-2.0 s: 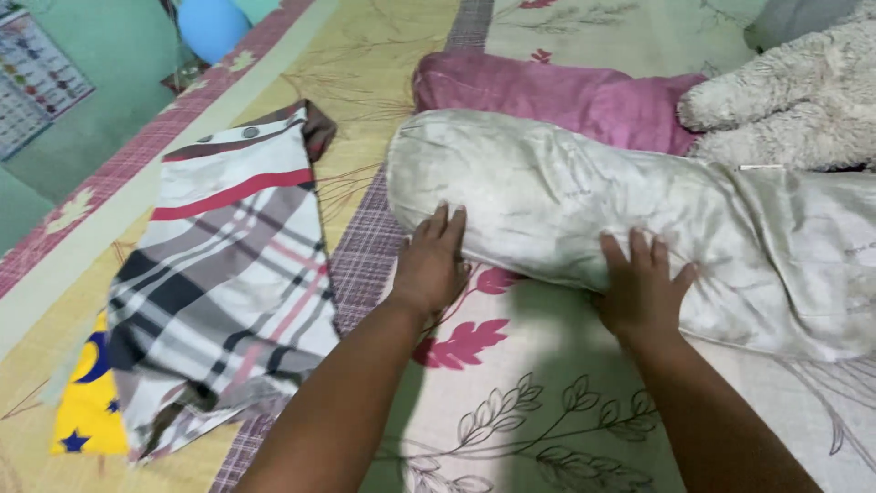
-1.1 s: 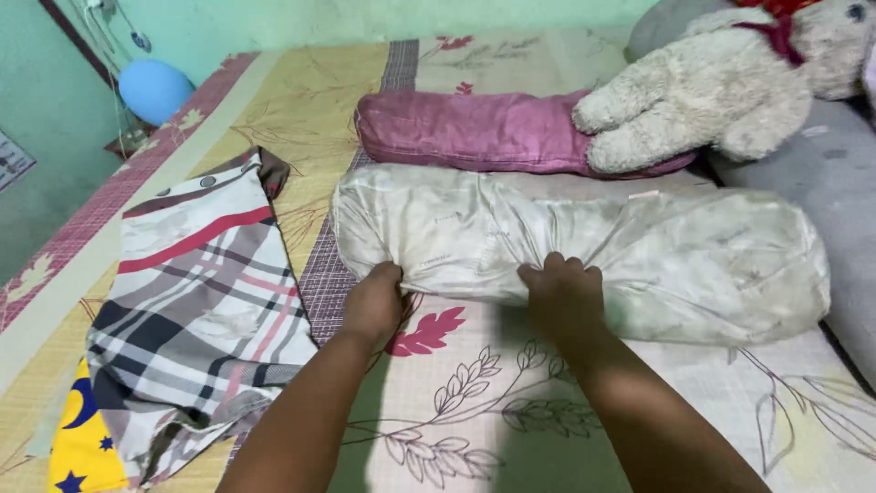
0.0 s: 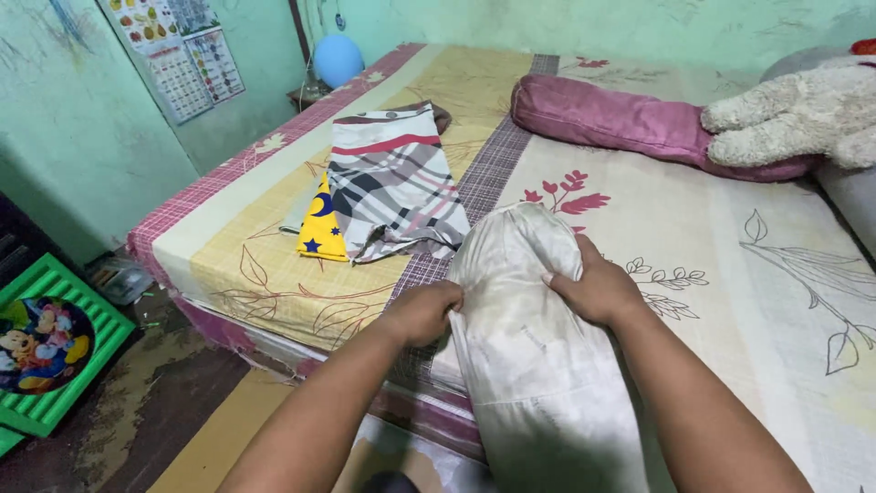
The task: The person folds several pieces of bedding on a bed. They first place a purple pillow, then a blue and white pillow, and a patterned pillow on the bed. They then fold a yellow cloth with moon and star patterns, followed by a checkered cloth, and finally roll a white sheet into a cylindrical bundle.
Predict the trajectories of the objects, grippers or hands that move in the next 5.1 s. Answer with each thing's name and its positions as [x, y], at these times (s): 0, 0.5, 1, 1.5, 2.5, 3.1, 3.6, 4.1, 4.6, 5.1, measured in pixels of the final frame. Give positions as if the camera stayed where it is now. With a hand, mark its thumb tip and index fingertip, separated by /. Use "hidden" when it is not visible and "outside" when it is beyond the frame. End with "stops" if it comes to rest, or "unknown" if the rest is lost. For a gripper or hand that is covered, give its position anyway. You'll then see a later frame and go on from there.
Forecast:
white satin bolster pillow: [541, 377] [467, 361] [436, 335] [447, 283] [432, 336] [435, 306] [440, 303] [438, 316] [434, 356] [463, 383]
plaid bolster cover with red stripe: [393, 182] [393, 182] [391, 174] [386, 159] [391, 181] [401, 175] [400, 186] [396, 176] [401, 182] [428, 216]
left hand: [445, 311]/[451, 311] [376, 305]/[383, 301] [377, 254]/[374, 244] [372, 224]/[375, 234] [321, 241]/[324, 233] [338, 200]/[341, 202] [368, 274]/[375, 277] [386, 264]/[375, 259] [366, 256]/[390, 282] [391, 334]/[401, 321]
right hand: [548, 274]/[577, 236] [474, 263]/[500, 247] [428, 257]/[444, 226] [477, 197]/[495, 170] [470, 215]/[461, 202] [495, 168]/[474, 164] [477, 237]/[471, 249] [462, 250]/[474, 233] [443, 272]/[458, 243] [531, 304]/[521, 296]

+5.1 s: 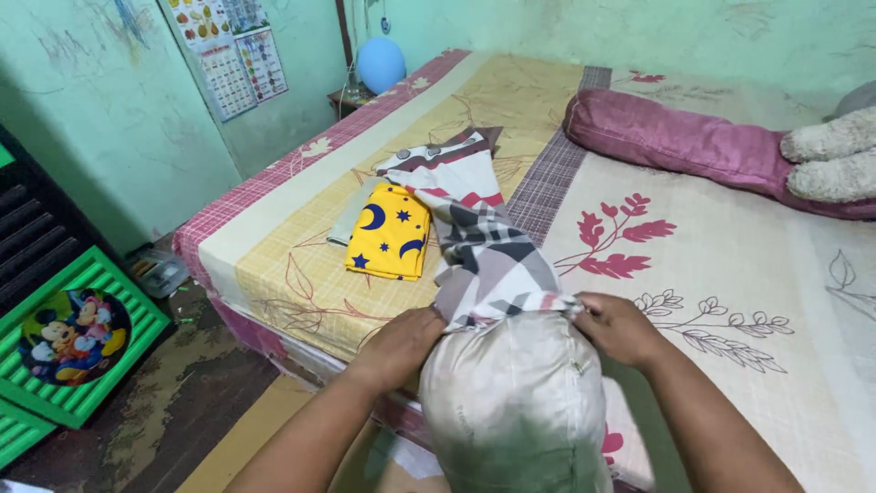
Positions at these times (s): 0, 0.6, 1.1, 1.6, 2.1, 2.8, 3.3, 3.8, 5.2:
white satin bolster pillow: [513, 404] [594, 294] [516, 331] [521, 362] [514, 369] [549, 327] [567, 397] [558, 366] [567, 386]
plaid bolster cover with red stripe: [472, 226] [526, 131] [529, 198] [535, 227] [523, 240] [558, 159] [540, 243] [547, 231] [579, 245]
left hand: [432, 345]/[442, 332] [487, 219]/[502, 228] [505, 276]/[510, 231] [507, 303]/[497, 295] [476, 307]/[466, 305] [506, 258]/[511, 257] [538, 355]/[518, 336] [495, 300]/[507, 308] [537, 350]/[528, 333]
right hand: [578, 325]/[566, 315] [655, 178]/[675, 175] [539, 262]/[532, 239] [596, 326]/[591, 318] [572, 349]/[571, 339] [621, 260]/[647, 246] [625, 368]/[617, 347] [586, 366]/[596, 338] [614, 294]/[644, 299]

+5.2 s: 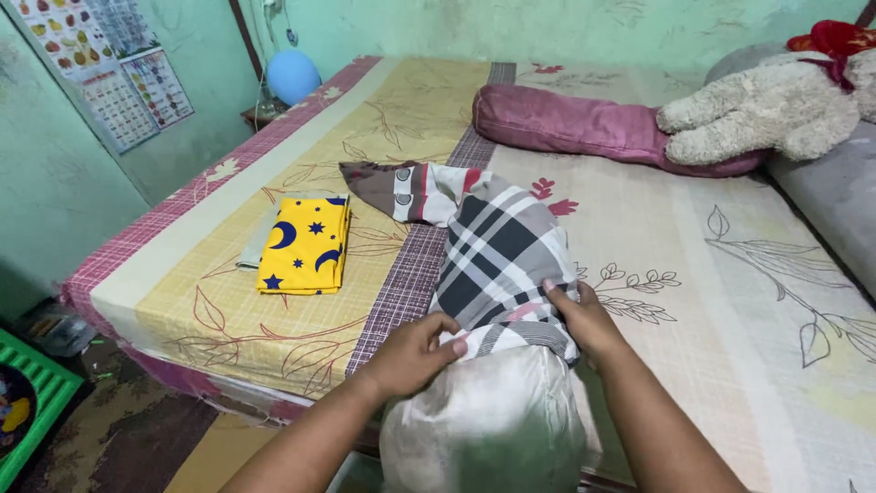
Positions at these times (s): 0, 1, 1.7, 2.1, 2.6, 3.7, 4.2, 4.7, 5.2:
white satin bolster pillow: [493, 390] [482, 395] [492, 325] [494, 319] [488, 330] [484, 333] [489, 322] [490, 323] [483, 328]
plaid bolster cover with red stripe: [495, 240] [494, 249] [497, 187] [499, 186] [485, 207] [471, 256] [477, 254] [483, 251] [475, 246]
left hand: [463, 356]/[455, 338] [462, 289]/[432, 279] [467, 249]/[444, 221] [458, 267]/[466, 253] [436, 290]/[441, 278] [453, 264]/[451, 270] [454, 212]/[442, 239] [444, 243]/[449, 246] [429, 270]/[429, 281]
right hand: [536, 284]/[570, 283] [542, 289]/[563, 287] [544, 232]/[563, 212] [519, 291]/[514, 265] [513, 303]/[509, 270] [506, 257]/[505, 260] [497, 222]/[521, 222] [532, 262]/[538, 242] [515, 267]/[509, 266]

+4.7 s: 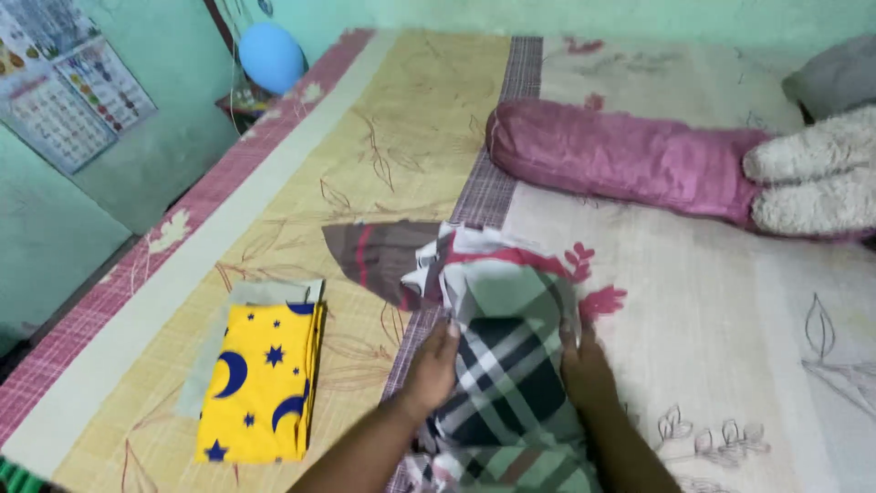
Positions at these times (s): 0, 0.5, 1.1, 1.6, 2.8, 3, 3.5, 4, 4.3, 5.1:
white satin bolster pillow: [509, 438] [500, 466] [509, 471] [522, 489] outside outside outside outside [553, 322] [468, 389]
plaid bolster cover with red stripe: [500, 329] [489, 339] [498, 340] [505, 368] [527, 387] [523, 391] [510, 407] [476, 395] [506, 147] [472, 260]
left hand: [449, 330]/[456, 321] [429, 376]/[429, 384] [435, 378]/[447, 360] [439, 420]/[450, 419] outside/[476, 479] outside/[455, 473] outside outside/[436, 488] [404, 306]/[413, 285] [414, 357]/[414, 348]
right hand: [563, 341]/[572, 313] [543, 374]/[535, 366] [576, 377]/[559, 348] [586, 410]/[570, 397] [594, 480]/[587, 458] outside/[605, 456] outside [631, 479]/[615, 398] [685, 273]/[688, 280] [509, 358]/[511, 345]

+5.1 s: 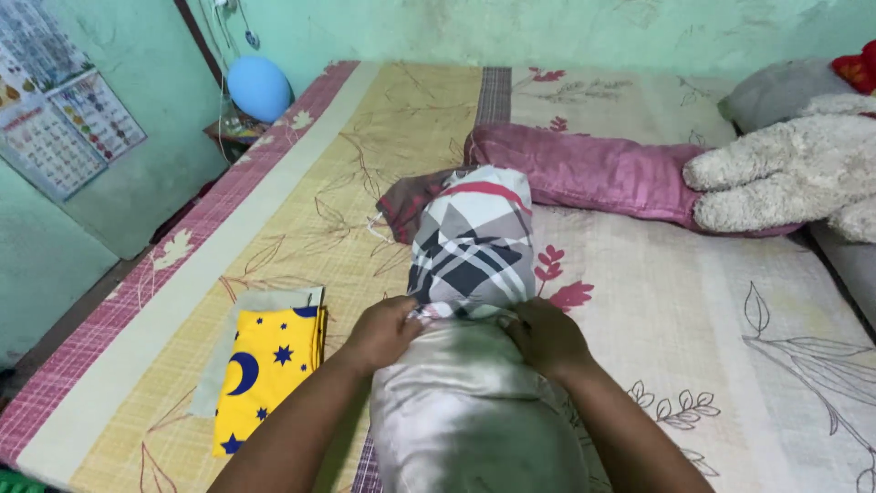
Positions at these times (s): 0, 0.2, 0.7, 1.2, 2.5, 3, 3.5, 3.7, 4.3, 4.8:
white satin bolster pillow: [472, 356] [469, 362] [475, 351] [492, 365] [493, 351] [499, 370] [502, 409] [506, 408] [584, 420] [615, 405]
plaid bolster cover with red stripe: [472, 236] [477, 243] [473, 236] [491, 256] [488, 244] [497, 257] [494, 279] [501, 283] [553, 298] [564, 288]
left hand: [421, 325]/[420, 319] [393, 348]/[404, 346] [423, 332]/[418, 330] [453, 386]/[444, 366] [438, 343]/[459, 317] [444, 355]/[459, 329] [432, 396]/[427, 386] [433, 393]/[437, 393] [537, 385]/[533, 378] [577, 422]/[584, 408]
right hand: [509, 326]/[510, 316] [521, 337]/[513, 334] [534, 324]/[529, 315] [542, 369]/[546, 344] [538, 345]/[540, 320] [544, 365]/[542, 340] [574, 393]/[578, 377] [573, 424]/[563, 388] [641, 417]/[640, 409] [680, 404]/[673, 398]

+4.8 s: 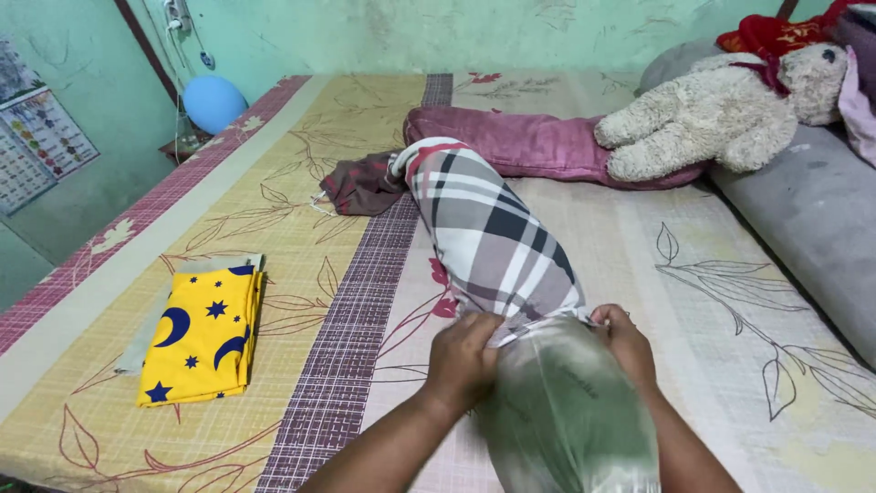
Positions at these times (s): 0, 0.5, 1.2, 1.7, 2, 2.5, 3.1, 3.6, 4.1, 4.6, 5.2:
white satin bolster pillow: [534, 329] [561, 322] [595, 308] [524, 323] [518, 341] [510, 383] [505, 352] [504, 321] [496, 325] [507, 334] [495, 322]
plaid bolster cover with red stripe: [479, 226] [495, 218] [544, 195] [516, 210] [518, 228] [515, 258] [510, 257] [502, 245] [492, 267] [508, 283] [499, 260]
left hand: [493, 338]/[500, 325] [527, 315]/[531, 297] [531, 278]/[538, 272] [513, 315]/[504, 283] [490, 302]/[503, 279] [459, 375]/[465, 362] [483, 292]/[484, 278] [479, 316]/[480, 307] [454, 280]/[457, 272] [469, 308]/[478, 312] [438, 232]/[446, 231]
right hand: [596, 326]/[591, 323] [595, 339]/[595, 297] [639, 342]/[650, 309] [563, 320]/[570, 312] [555, 330]/[559, 302] [564, 372]/[562, 381] [543, 292]/[538, 270] [532, 293]/[531, 295] [540, 286]/[534, 297] [554, 337]/[539, 331] [565, 260]/[554, 252]

